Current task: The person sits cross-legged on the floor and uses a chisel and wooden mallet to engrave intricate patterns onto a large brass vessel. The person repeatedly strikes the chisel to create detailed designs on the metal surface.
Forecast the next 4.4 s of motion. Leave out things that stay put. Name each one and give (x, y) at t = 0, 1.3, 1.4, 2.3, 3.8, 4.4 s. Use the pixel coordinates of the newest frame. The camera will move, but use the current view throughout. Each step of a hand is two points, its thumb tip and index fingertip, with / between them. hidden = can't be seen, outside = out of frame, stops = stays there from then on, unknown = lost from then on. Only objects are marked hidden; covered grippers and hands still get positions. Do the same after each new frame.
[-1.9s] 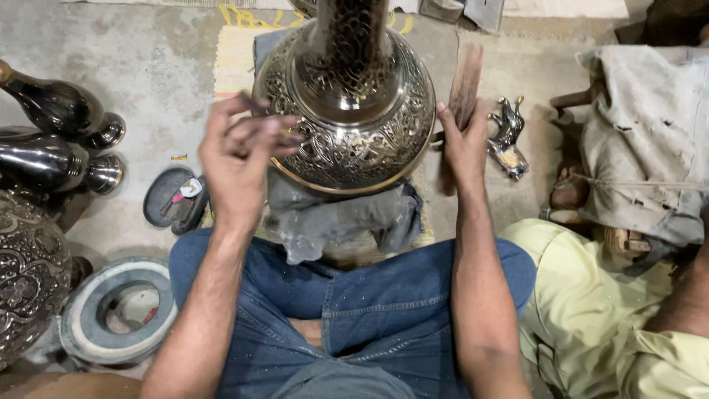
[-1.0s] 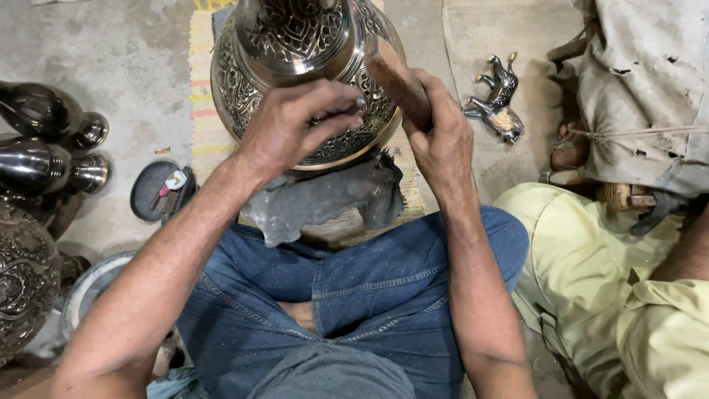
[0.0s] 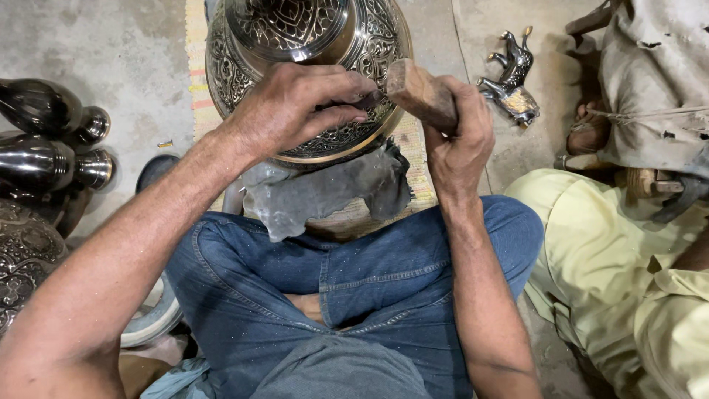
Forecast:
small metal chisel: (368, 100) (357, 110) (367, 104) (366, 104) (356, 106) (350, 109)
wooden mallet stick: (427, 98) (417, 113) (441, 105) (459, 99) (426, 105) (418, 115)
left hand: (360, 121)/(371, 86) (355, 127)/(360, 98) (358, 125)/(366, 94) (358, 126)/(366, 94) (355, 124)/(362, 90) (353, 126)/(359, 96)
right hand: (424, 111)/(445, 86) (436, 115)/(440, 101) (437, 111)/(462, 93) (433, 108)/(467, 89) (450, 125)/(456, 107) (442, 128)/(446, 111)

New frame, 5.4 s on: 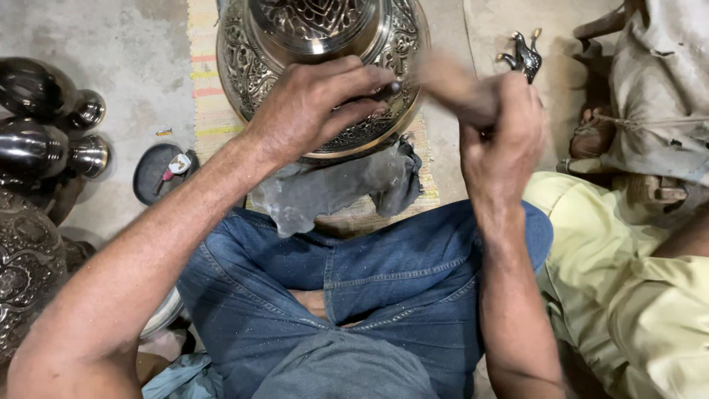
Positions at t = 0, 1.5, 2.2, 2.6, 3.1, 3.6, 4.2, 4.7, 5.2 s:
small metal chisel: (390, 89) (384, 89) (369, 90) (371, 85) (331, 79) (290, 73) hidden hidden hidden
wooden mallet stick: (463, 93) (453, 80) (444, 92) (469, 65) (450, 90) (445, 77) (439, 75) (453, 64) (439, 72)
left hand: (376, 113)/(386, 82) (374, 112)/(380, 82) (372, 111)/(373, 81) (366, 110)/(368, 76) (360, 105)/(357, 79) (306, 88)/(294, 61) (349, 109)/(336, 91) (348, 111)/(337, 100) (348, 115)/(333, 94)
right hand: (475, 107)/(491, 96) (465, 111)/(461, 94) (462, 113)/(472, 93) (471, 104)/(486, 69) (477, 104)/(476, 74) (462, 91)/(476, 64) (451, 77)/(438, 45) (463, 67)/(461, 52) (468, 80)/(468, 60)

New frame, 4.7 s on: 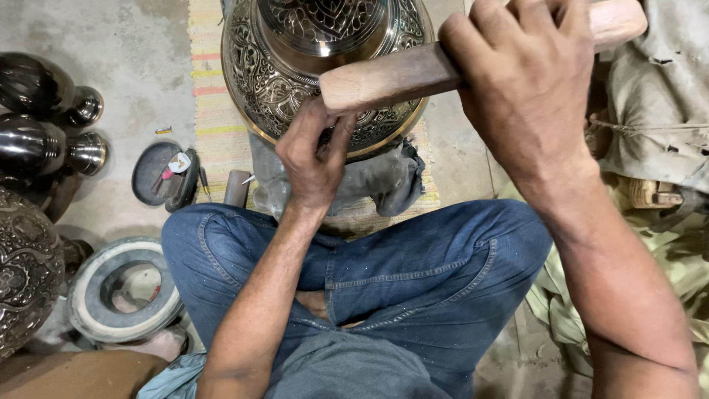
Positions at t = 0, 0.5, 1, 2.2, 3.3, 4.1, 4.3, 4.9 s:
wooden mallet stick: (465, 60) (450, 68) (459, 66) (473, 71) (460, 76) (472, 77) stops
right hand: (476, 63)/(475, 48) (479, 77)/(481, 56) (480, 77)/(479, 58) (484, 67)/(482, 54) (472, 75)/(469, 63) (470, 71)/(465, 61) (469, 78)/(464, 63) (467, 78)/(459, 63)

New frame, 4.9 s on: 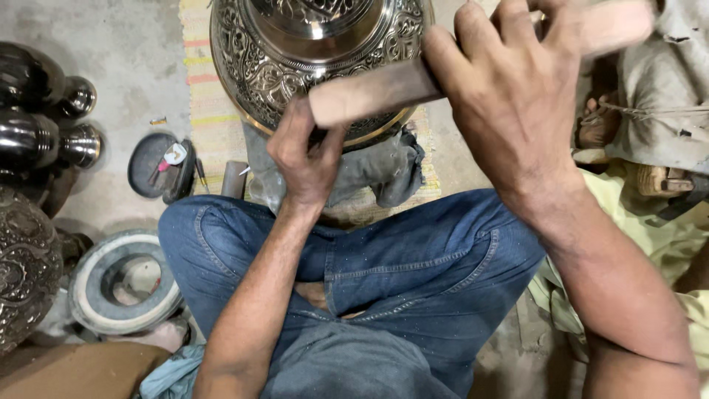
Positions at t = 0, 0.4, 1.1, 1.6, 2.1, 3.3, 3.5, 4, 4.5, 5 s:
large engraved brass vessel: (321, 42) (321, 42) (321, 42) (321, 42) (321, 42) (311, 20) (294, 22) (288, 17) (290, 17) (310, 29)
small metal chisel: hidden hidden hidden hidden hidden (154, 5) (165, 96) (122, 2) (138, 72) (372, 57)
wooden mallet stick: (471, 67) (447, 65) (465, 67) (461, 68) (478, 70) (458, 66) (454, 16) (439, 74) (457, 43) (416, 18)
left hand: (345, 107)/(329, 93) (345, 109)/(332, 94) (348, 110)/(329, 91) (351, 107)/(345, 93) (355, 108)/(348, 91) (164, 14)/(161, 12) (180, 105)/(179, 108) (135, 8)/(137, 13) (136, 57)/(122, 54) (368, 93)/(380, 49)
right hand: (468, 64)/(460, 48) (457, 51)/(457, 41) (472, 66)/(464, 52) (479, 74)/(478, 52) (487, 65)/(486, 52) (440, 48)/(444, 38) (431, 1)/outside (421, 47)/(420, 49) (432, 20)/(442, 19) (420, 71)/(439, 7)

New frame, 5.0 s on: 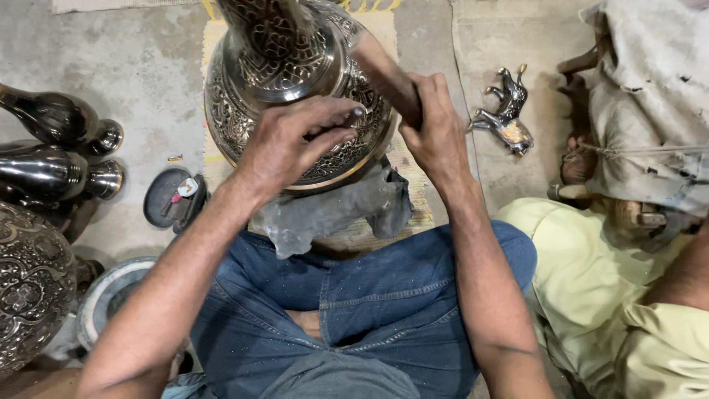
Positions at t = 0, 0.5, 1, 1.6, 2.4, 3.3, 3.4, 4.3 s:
small metal chisel: (354, 114) (363, 131) (363, 136) (363, 136) (363, 141) (360, 138) (366, 135) (365, 131)
wooden mallet stick: (393, 82) (405, 116) (421, 139) (416, 143) (430, 141) (411, 144) (440, 143) (422, 138)
left hand: (353, 140)/(360, 108) (352, 148)/(362, 122) (354, 151)/(364, 124) (352, 154)/(364, 129) (352, 155)/(365, 130) (354, 151)/(365, 124) stops
right hand: (402, 121)/(410, 74) (410, 139)/(423, 105) (418, 146)/(432, 138) (419, 144)/(434, 134) (430, 140)/(439, 139) (425, 143)/(435, 136) (424, 149)/(431, 139) (431, 145)/(451, 138)

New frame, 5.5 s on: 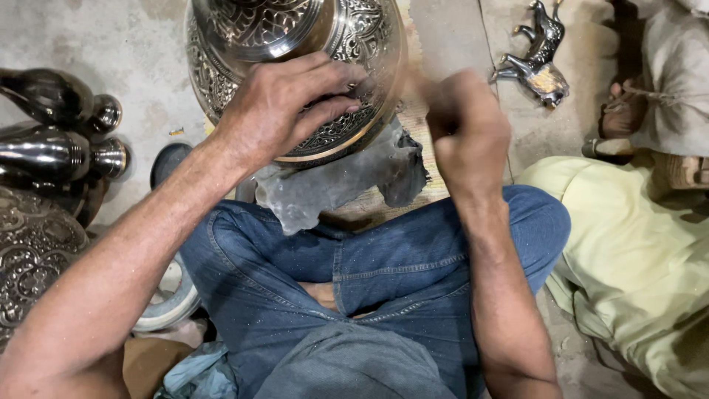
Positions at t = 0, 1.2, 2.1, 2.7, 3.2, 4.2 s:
small metal chisel: (359, 88) (361, 89) (356, 86) (342, 86) (350, 81) hidden
wooden mallet stick: (434, 93) (473, 69) (453, 67) (419, 79) (449, 59) (423, 81)
left hand: (351, 111)/(359, 75) (349, 114)/(357, 78) (348, 113)/(352, 79) (345, 107)/(346, 73) (345, 105)/(345, 73) (339, 103)/(334, 74)
right hand: (443, 106)/(450, 88) (448, 106)/(451, 87) (445, 108)/(451, 91) (450, 93)/(463, 63) (446, 91)/(451, 64) (456, 85)/(449, 66)

